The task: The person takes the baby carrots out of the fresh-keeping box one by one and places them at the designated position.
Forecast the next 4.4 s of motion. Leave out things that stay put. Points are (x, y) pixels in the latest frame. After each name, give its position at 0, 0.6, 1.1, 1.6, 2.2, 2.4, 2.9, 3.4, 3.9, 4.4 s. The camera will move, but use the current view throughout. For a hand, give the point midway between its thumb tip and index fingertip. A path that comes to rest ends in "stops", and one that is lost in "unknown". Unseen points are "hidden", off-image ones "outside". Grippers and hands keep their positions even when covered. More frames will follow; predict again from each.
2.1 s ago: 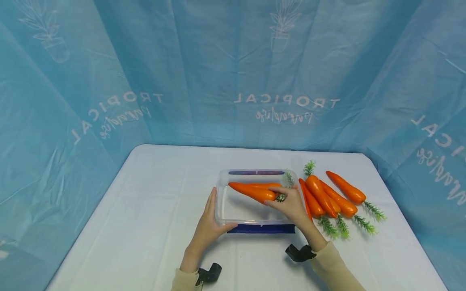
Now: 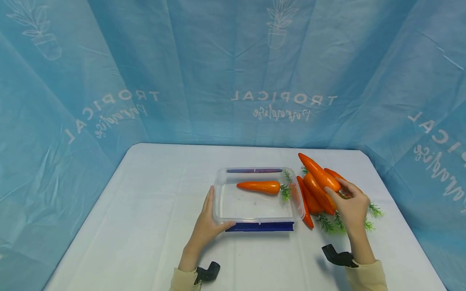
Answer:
orange carrot with green top: (321, 174) (335, 182) (334, 189) (335, 194) stops
right hand: (325, 182) (336, 190) (339, 195) (338, 197) (344, 194) (345, 192) (323, 181) (297, 176) (278, 175) (269, 178)

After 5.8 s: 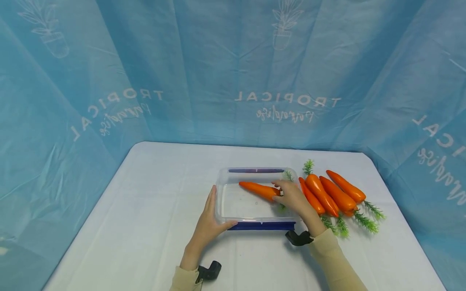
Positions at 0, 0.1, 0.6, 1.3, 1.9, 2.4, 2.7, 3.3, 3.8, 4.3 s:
orange carrot with green top: (262, 191) (262, 191) (262, 190) (261, 191) (265, 177) (289, 171) (303, 172) (325, 181) (317, 192) (310, 194)
right hand: (266, 190) (266, 191) (266, 195) (265, 192) (272, 180) (296, 178) (310, 180) (330, 189) (319, 198) (308, 202)

